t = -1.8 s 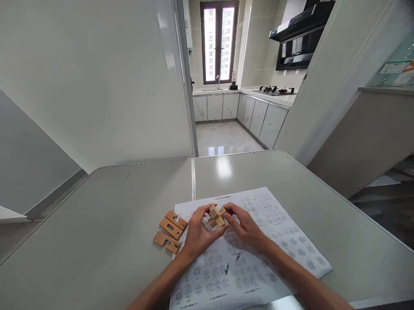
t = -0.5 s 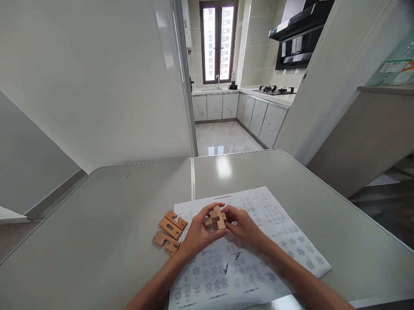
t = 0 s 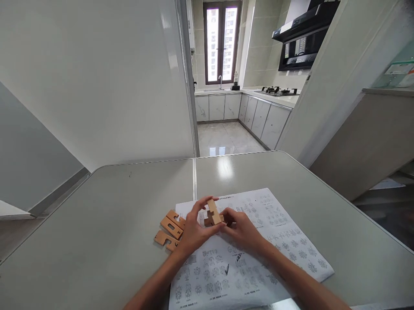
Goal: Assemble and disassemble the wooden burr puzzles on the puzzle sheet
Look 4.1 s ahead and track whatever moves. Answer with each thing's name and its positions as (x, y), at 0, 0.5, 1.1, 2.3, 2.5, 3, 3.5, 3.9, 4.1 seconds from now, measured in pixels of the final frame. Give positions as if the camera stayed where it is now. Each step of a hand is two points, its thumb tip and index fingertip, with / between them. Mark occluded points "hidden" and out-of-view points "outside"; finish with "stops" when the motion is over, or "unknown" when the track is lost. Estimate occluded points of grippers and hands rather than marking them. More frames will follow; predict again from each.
light wooden notched block: (214, 212) (193, 207) hidden hidden hidden hidden hidden hidden (184, 214)
light wooden notched block: (210, 217) (217, 207) (219, 206) (210, 213) (201, 209) (196, 209) (199, 211) hidden hidden
light wooden notched block: (219, 220) (221, 212) (221, 210) (219, 208) (218, 208) (218, 208) (213, 208) (207, 204) (208, 205)
left hand: (223, 221)/(214, 198) (200, 211)/(190, 203) (200, 211)/(190, 194) (214, 221)/(209, 204) (206, 214)/(199, 202) (203, 212)/(193, 204) (207, 216)/(204, 202) (209, 219)/(216, 206) (209, 219)/(215, 207)
right hand: (218, 224)/(221, 224) (220, 215)/(224, 216) (221, 213)/(225, 215) (223, 211)/(220, 211) (222, 211)/(220, 208) (222, 212)/(221, 209) (221, 215)/(220, 216) (221, 219)/(216, 218) (222, 217)/(218, 219)

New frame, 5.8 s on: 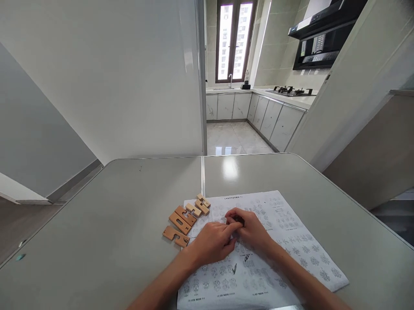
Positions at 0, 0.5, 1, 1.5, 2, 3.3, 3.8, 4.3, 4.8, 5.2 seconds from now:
brown notched wooden plate marked 1: (186, 215) (186, 215) (186, 215) (186, 215) (186, 215) (194, 213) (195, 223) (218, 240) (241, 231) (240, 229)
brown slotted wooden plate marked 2: (180, 223) (180, 223) (180, 223) (180, 223) (180, 223) (187, 220) (185, 232) (203, 250) (225, 239) (222, 236)
brown notched wooden plate marked 3: (176, 237) (176, 237) (176, 237) (176, 237) (189, 234) (186, 227) (185, 240) (207, 256) (233, 241) (225, 234)
left hand: (232, 240)/(242, 229) (232, 239)/(241, 230) (232, 239)/(242, 230) (224, 246)/(234, 235) (193, 236)/(177, 212) (192, 224)/(180, 206) (188, 236)/(179, 216) (204, 260)/(203, 228) (232, 257)/(229, 219) (218, 260)/(213, 219)
right hand: (231, 220)/(228, 223) (231, 221)/(228, 224) (233, 223)/(228, 225) (229, 219)/(228, 223) (230, 219)/(227, 222) (230, 218)/(228, 223) (231, 218)/(228, 222) (230, 218)/(228, 222) (230, 218)/(228, 219) (229, 250)/(221, 215)

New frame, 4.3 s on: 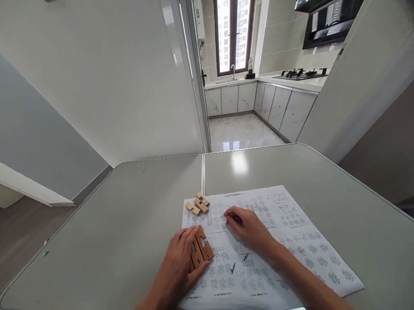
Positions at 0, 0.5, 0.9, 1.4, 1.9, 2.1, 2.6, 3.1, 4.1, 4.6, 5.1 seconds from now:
brown notched wooden plate marked 1: (204, 244) (228, 235) (226, 233) (228, 231) (230, 236) (229, 238) (229, 266) (226, 225) (231, 217) (233, 229) (231, 239)
brown slotted wooden plate marked 2: (197, 251) (219, 240) stops
brown notched wooden plate marked 3: (191, 261) (213, 248) (208, 239) (208, 240) (208, 239) (208, 240) (217, 246) (213, 229) (206, 227) (206, 224) (198, 233)
left hand: (202, 259)/(200, 228) (229, 257)/(226, 219) (216, 259)/(210, 219) (214, 258)/(209, 221) (214, 257)/(209, 221) (216, 259)/(209, 221) (226, 263)/(221, 228) (221, 249)/(217, 238) (213, 231)/(214, 225) (205, 228)/(208, 232) (201, 232)/(198, 240)
right hand: (227, 217)/(225, 221) (228, 218)/(225, 219) (226, 250)/(217, 215) (231, 251)/(224, 218) (227, 231)/(223, 221) (226, 231)/(223, 229) (229, 256)/(224, 256) (228, 223)/(220, 225) (235, 205)/(229, 212) (228, 213)/(232, 228) (224, 224)/(227, 237)

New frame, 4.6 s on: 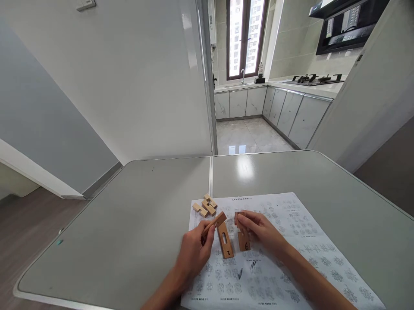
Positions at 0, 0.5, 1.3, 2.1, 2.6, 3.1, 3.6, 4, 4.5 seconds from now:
brown notched wooden plate marked 1: (243, 232) (240, 241) (241, 241) (248, 229) (236, 214) stops
brown slotted wooden plate marked 2: (225, 240) (225, 240) (225, 240) (232, 236) (227, 211) (219, 207) (224, 208) (228, 209) (228, 208)
brown notched wooden plate marked 3: (215, 224) (207, 231) (209, 230) (198, 238) stops
left hand: (214, 228)/(215, 232) (209, 232)/(205, 240) (206, 229)/(202, 231) (232, 242)/(226, 246) (225, 216)/(229, 218) (219, 215)/(221, 200) (224, 222)/(224, 201) (227, 227)/(227, 205) (227, 229)/(229, 206)
right hand: (239, 215)/(241, 230) (233, 225)/(236, 239) (233, 225)/(229, 232) (244, 210)/(243, 224) (244, 208)/(246, 217) (240, 213)/(233, 215) (241, 212)/(233, 215) (239, 214)/(230, 216) (241, 214)/(236, 221)

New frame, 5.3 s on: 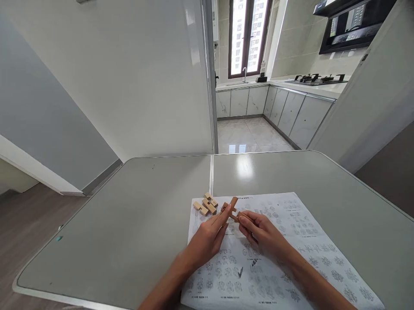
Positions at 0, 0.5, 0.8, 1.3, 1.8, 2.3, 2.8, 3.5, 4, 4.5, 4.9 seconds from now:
brown notched wooden plate marked 1: (233, 214) (232, 213) (228, 206) (227, 206) (229, 203) (230, 203) (227, 206) (236, 227) (233, 228) (232, 231) (231, 231)
brown slotted wooden plate marked 2: (231, 208) (231, 207) (236, 209) (237, 211) (237, 211) (237, 210) (234, 213) (229, 218) (230, 219) (228, 221) (227, 221)
brown notched wooden plate marked 3: (201, 237) (201, 237) (201, 237) (201, 237) (205, 233) (207, 231) (213, 223) (239, 213) (237, 215) (233, 217) (229, 217)
left hand: (226, 227)/(232, 204) (229, 228)/(233, 206) (230, 227)/(236, 208) (231, 230)/(237, 212) (227, 228)/(234, 213) (206, 238)/(201, 240) (205, 229)/(210, 233) (226, 217)/(221, 211) (227, 217)/(220, 216) (226, 220)/(219, 231) (230, 221)/(227, 234)
right hand: (240, 216)/(246, 231) (239, 214)/(242, 229) (239, 215)/(238, 227) (239, 217)/(237, 228) (240, 214)/(234, 221) (240, 212)/(236, 221) (237, 217)/(236, 225) (235, 226)/(233, 232) (234, 227)/(234, 231) (235, 228)/(235, 232) (236, 227)/(234, 228)

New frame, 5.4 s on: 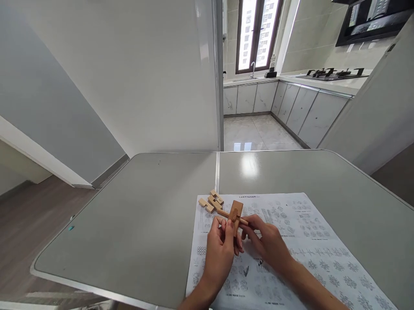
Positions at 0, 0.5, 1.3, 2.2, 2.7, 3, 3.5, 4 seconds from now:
brown notched wooden plate marked 1: (236, 226) (236, 227) (238, 226) (237, 229) (236, 222) (235, 217) (255, 199) (289, 191)
brown slotted wooden plate marked 2: (233, 217) (233, 218) (234, 219) (234, 218) (234, 216) (237, 213) (253, 203) (291, 193)
brown notched wooden plate marked 3: (235, 214) (235, 214) (237, 214) (237, 216) (238, 213) (238, 209) (254, 198) (291, 190)
left hand: (235, 218)/(230, 233) (234, 218)/(231, 234) (236, 220)/(231, 234) (234, 220)/(230, 235) (231, 218)/(228, 232) (231, 213)/(228, 227) (222, 215)/(217, 224) (222, 216)/(212, 194)
right hand: (244, 226)/(241, 227) (245, 226)/(242, 227) (244, 229)/(241, 230) (247, 227)/(242, 228) (245, 228)/(243, 233) (248, 226)/(246, 228) (266, 202)/(266, 206) (297, 190)/(301, 199)

